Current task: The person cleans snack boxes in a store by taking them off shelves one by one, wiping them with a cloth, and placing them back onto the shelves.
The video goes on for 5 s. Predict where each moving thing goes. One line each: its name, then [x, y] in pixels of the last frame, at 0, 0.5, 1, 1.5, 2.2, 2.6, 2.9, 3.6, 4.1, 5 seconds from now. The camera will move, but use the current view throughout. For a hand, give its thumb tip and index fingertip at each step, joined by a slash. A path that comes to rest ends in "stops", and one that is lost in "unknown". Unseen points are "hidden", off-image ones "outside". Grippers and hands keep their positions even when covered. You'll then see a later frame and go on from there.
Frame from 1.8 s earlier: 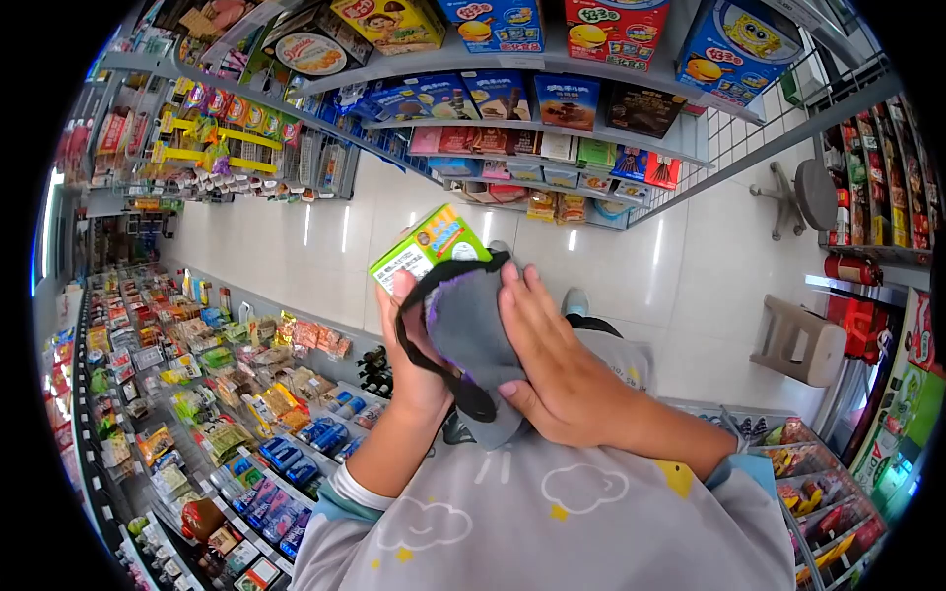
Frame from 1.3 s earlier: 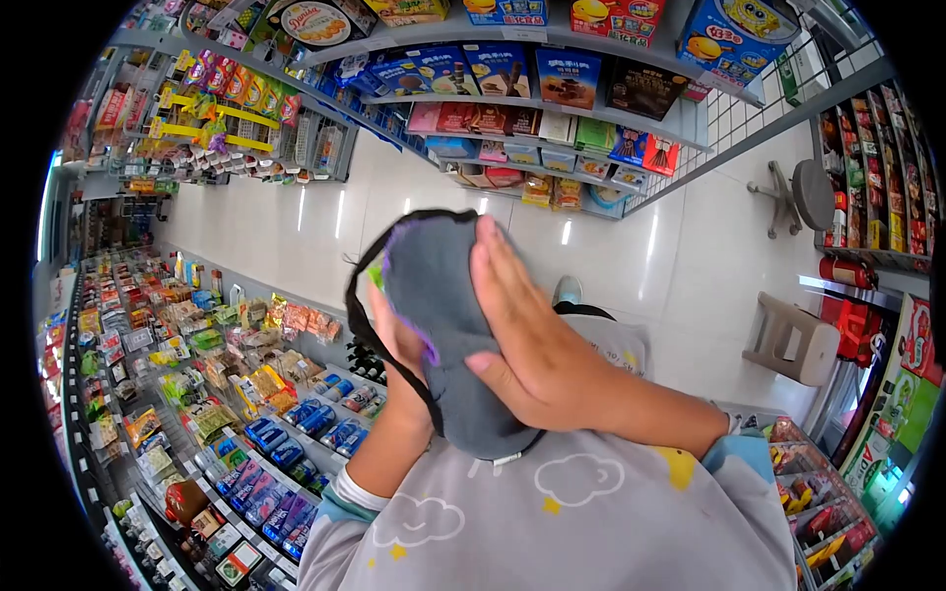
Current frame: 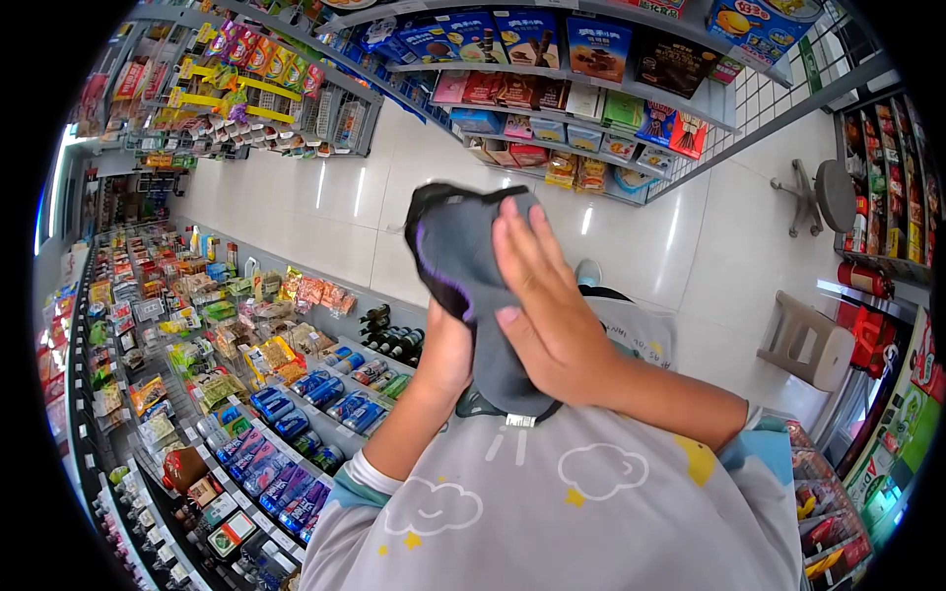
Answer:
green hexagonal Chocobi snack box: [453, 224] [430, 229] [447, 211] [485, 288] [552, 308] [568, 185] [628, 202] [698, 171] [680, 143] [681, 149]
gray and purple cleaning cloth: [482, 293] [477, 306] [489, 283] [532, 252] [626, 173] [613, 251] [719, 226] [750, 158] [727, 146] [661, 157]
left hand: [459, 266]/[471, 231] [356, 248]/[432, 205] [386, 229]/[450, 205] [529, 278]/[478, 217] [495, 210]/[550, 206] [527, 153]/[578, 168] [602, 140]/[635, 166] [659, 234]/[704, 109] [644, 198]/[692, 111] [630, 257]/[688, 151]
right hand: [506, 306]/[494, 223] [504, 355]/[466, 280] [500, 338]/[471, 272] [528, 242]/[532, 155] [614, 245]/[621, 149] [636, 367]/[606, 300] [760, 227]/[722, 205] [762, 215]/[741, 183] [656, 234]/[697, 141] [659, 231]/[731, 160]

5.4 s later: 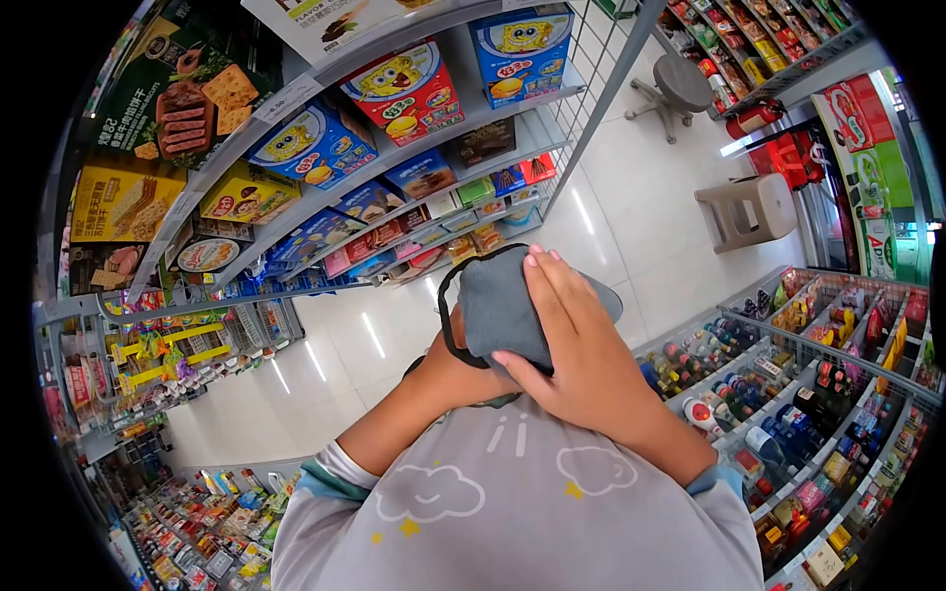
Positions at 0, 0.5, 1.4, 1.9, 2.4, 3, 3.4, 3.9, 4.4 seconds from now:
green hexagonal Chocobi snack box: hidden hidden [525, 371] [542, 353] [536, 348] [434, 305] [440, 305] [437, 306] [491, 360]
gray and purple cleaning cloth: [514, 307] [496, 297] [461, 291] [467, 295] [527, 260] [531, 315] [525, 322] [521, 322] [494, 338]
left hand: [542, 361]/[551, 294] [525, 362]/[525, 306] [532, 372]/[517, 280] [540, 387]/[529, 285] [536, 396]/[518, 282] [404, 330]/[441, 249] [382, 302]/[433, 258] [383, 301]/[439, 257] [453, 369]/[497, 323]
right hand: [509, 358]/[530, 265] [504, 345]/[488, 279] [563, 277]/[501, 288] [551, 295]/[513, 301] [539, 293]/[508, 301] [557, 279]/[511, 285] [534, 304]/[506, 304] [529, 302]/[503, 291] [505, 320]/[501, 306]

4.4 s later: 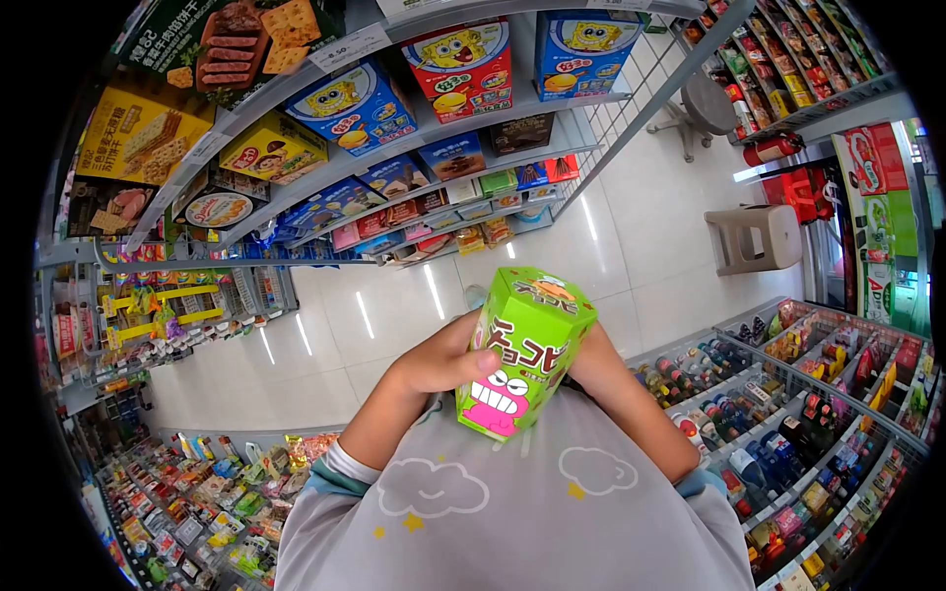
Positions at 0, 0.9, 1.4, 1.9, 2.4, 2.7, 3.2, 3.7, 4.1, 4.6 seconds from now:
green hexagonal Chocobi snack box: [522, 352] [470, 342] [338, 280] [310, 281] [316, 269] [328, 257] [381, 230] [490, 171] [558, 129] [546, 126]
gray and purple cleaning cloth: [524, 329] [463, 358] [394, 332] [356, 322] [362, 318] [371, 316] [393, 290] [401, 279] [373, 287] [372, 300]
left hand: [489, 356]/[526, 315] [467, 395]/[515, 335] [395, 333]/[435, 304] [361, 334]/[383, 295] [363, 306]/[391, 295] [373, 297]/[401, 292] [401, 273]/[420, 269] [418, 295]/[410, 251] [379, 278]/[387, 262] [375, 282]/[383, 279]
right hand: [534, 313]/[530, 299] [604, 329]/[600, 253] [471, 312]/[501, 205] [428, 303]/[467, 237] [417, 267]/[450, 231] [425, 254]/[449, 227] [514, 231]/[505, 217] [572, 186]/[581, 173] [587, 154]/[628, 122] [559, 134]/[599, 105]

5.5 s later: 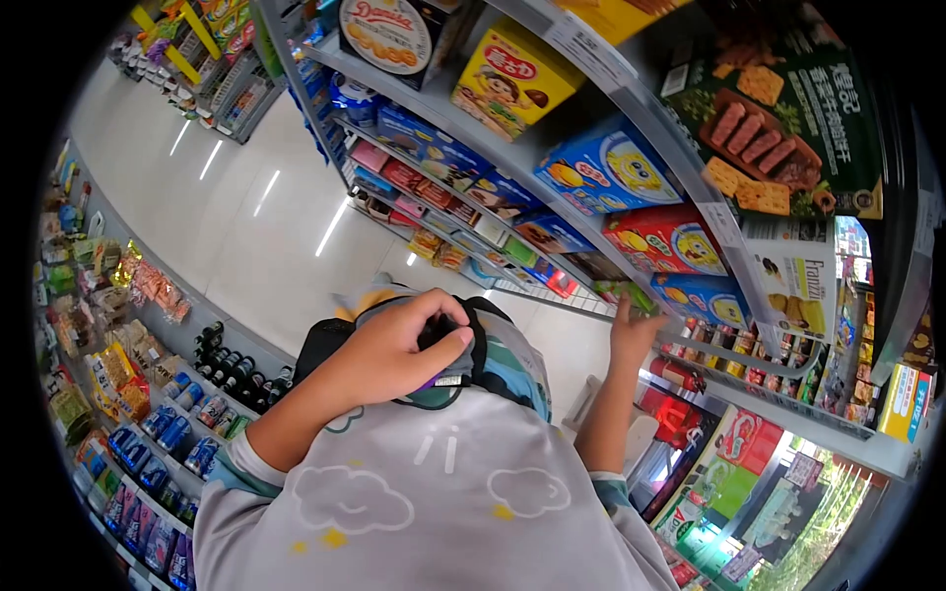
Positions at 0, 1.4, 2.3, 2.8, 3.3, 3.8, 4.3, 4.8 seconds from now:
gray and purple cleaning cloth: [440, 340] [362, 296] [349, 318] [358, 317] [358, 313] [355, 313] [444, 294] [328, 278]
blue Oreo snack box: [404, 130] [404, 130] [407, 130] [402, 134] [393, 145] [395, 142] [334, 248] [303, 329]
left hand: [464, 341]/[458, 326] [361, 202]/[366, 205] [406, 109]/[402, 152] [390, 131]/[377, 148] [362, 154]/[362, 157] [377, 131]/[379, 153] [281, 256]/[315, 227] [304, 320]/[341, 258]
right hand: [626, 295]/[665, 296] [387, 300]/[386, 314] [394, 296]/[384, 340] [402, 301]/[385, 336] [403, 300]/[384, 332] [398, 299]/[379, 330] [453, 291]/[475, 288] [330, 332]/[358, 265]

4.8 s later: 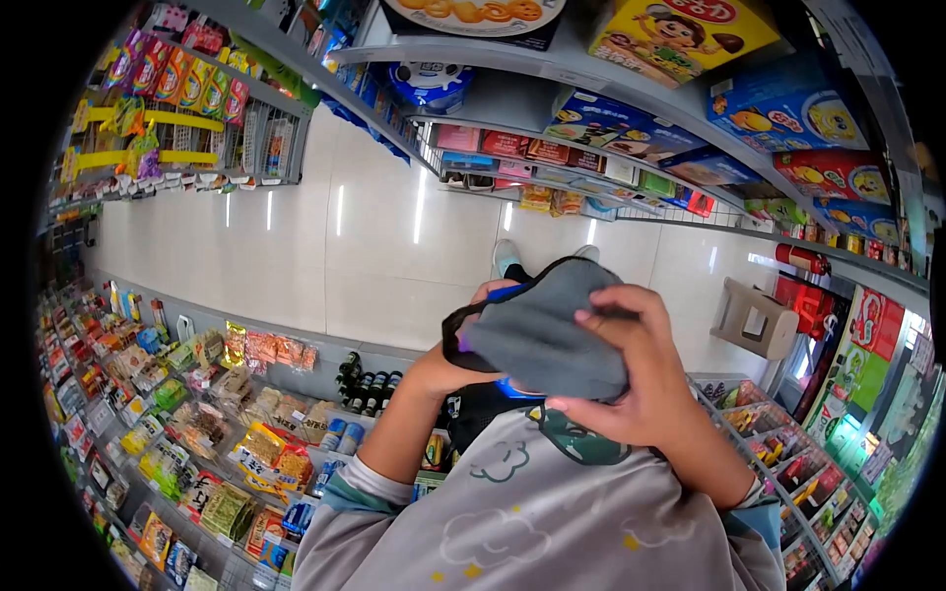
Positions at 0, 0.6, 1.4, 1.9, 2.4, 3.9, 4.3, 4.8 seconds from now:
gray and purple cleaning cloth: [544, 332] [570, 294] [683, 291] [747, 307] [790, 329] [768, 377] [758, 365] [776, 358]
blue Oreo snack box: [513, 384] [505, 329] [662, 344] [765, 363] [839, 410] [738, 427] [784, 430] [788, 413]
left hand: [515, 378]/[519, 282] [548, 361]/[493, 257] [643, 381]/[646, 300] [738, 394]/[769, 339] [815, 438]/[845, 401] [742, 434]/[698, 418] [775, 459]/[763, 410] [770, 434]/[779, 408]
right hand: [566, 390]/[586, 309] [585, 357]/[597, 276] [687, 337]/[661, 323] [767, 317]/[733, 320] [816, 344]/[805, 356] [772, 410]/[742, 402] [773, 367]/[750, 375] [790, 363]/[753, 380]

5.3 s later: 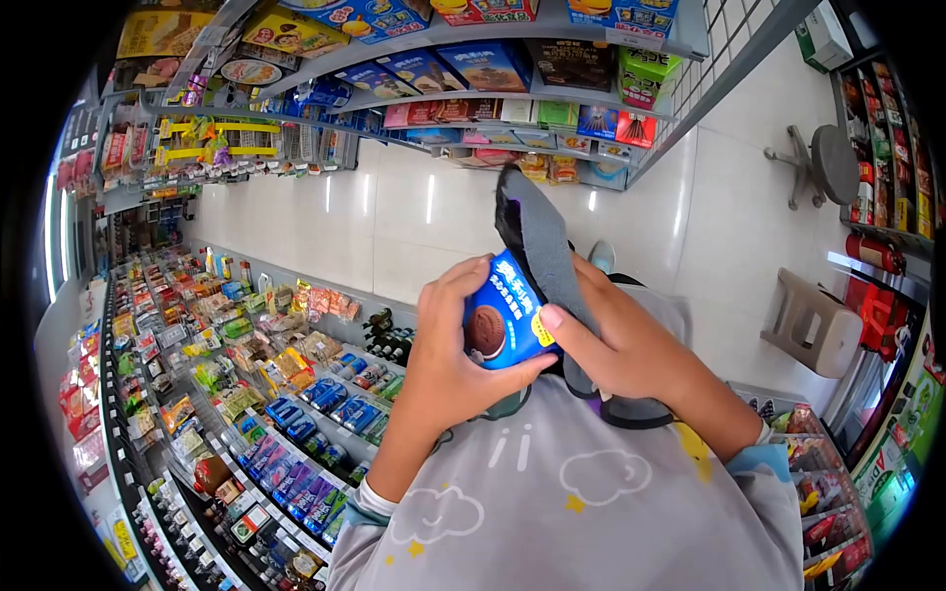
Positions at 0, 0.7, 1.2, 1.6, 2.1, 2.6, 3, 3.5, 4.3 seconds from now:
gray and purple cleaning cloth: [550, 273] [591, 267] [571, 281] [570, 308] [618, 291] [616, 259] [604, 256] [608, 262] [506, 301]
blue Oreo snack box: [506, 313] [522, 336] [508, 348] [587, 210] [559, 327] [554, 291] [542, 270] [516, 278] hidden
left hand: [541, 360]/[488, 271] [476, 298]/[515, 256] [459, 281]/[510, 266] [522, 223]/[571, 189] [576, 284]/[572, 234] [562, 315]/[534, 223] [484, 274]/[513, 246] [514, 299]/[470, 251] [518, 346]/[525, 294]
right hand: [546, 321]/[535, 251] [595, 324]/[581, 288] [581, 377]/[580, 303] [577, 397]/[572, 321] [589, 308]/[600, 245] [630, 243]/[591, 233] [598, 236]/[574, 223] [603, 280]/[582, 246] [492, 377]/[487, 297]

